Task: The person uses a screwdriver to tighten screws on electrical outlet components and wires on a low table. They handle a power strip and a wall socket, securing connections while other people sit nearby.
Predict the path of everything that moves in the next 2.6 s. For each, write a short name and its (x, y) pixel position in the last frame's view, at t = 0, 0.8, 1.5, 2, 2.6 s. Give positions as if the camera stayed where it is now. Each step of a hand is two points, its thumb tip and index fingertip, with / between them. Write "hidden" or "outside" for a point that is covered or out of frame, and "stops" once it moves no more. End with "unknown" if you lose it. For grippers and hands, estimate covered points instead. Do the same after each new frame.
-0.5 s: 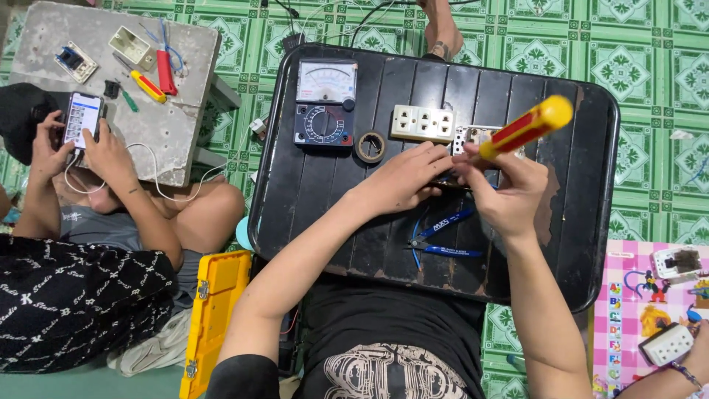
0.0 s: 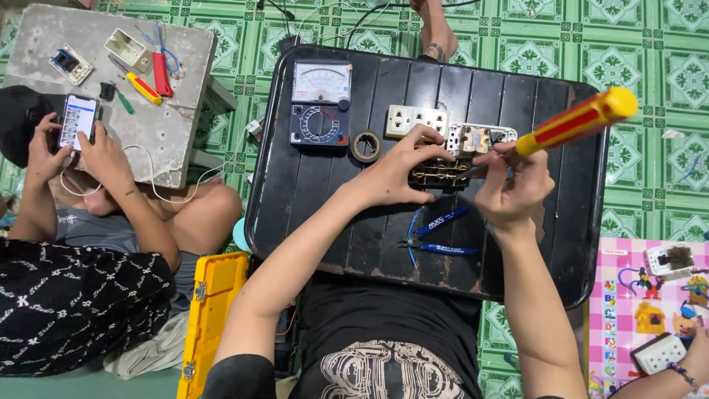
red and yellow screwdriver: (548, 133) (526, 145) (509, 151) (522, 122) (527, 146)
left hand: (437, 195)/(450, 160) (440, 178)/(454, 161) (437, 168)/(454, 154) stops
right hand: (501, 151)/(497, 146) (483, 151)/(484, 143) (466, 150)/(478, 147) (473, 141)/(489, 130) (476, 140)/(491, 143)

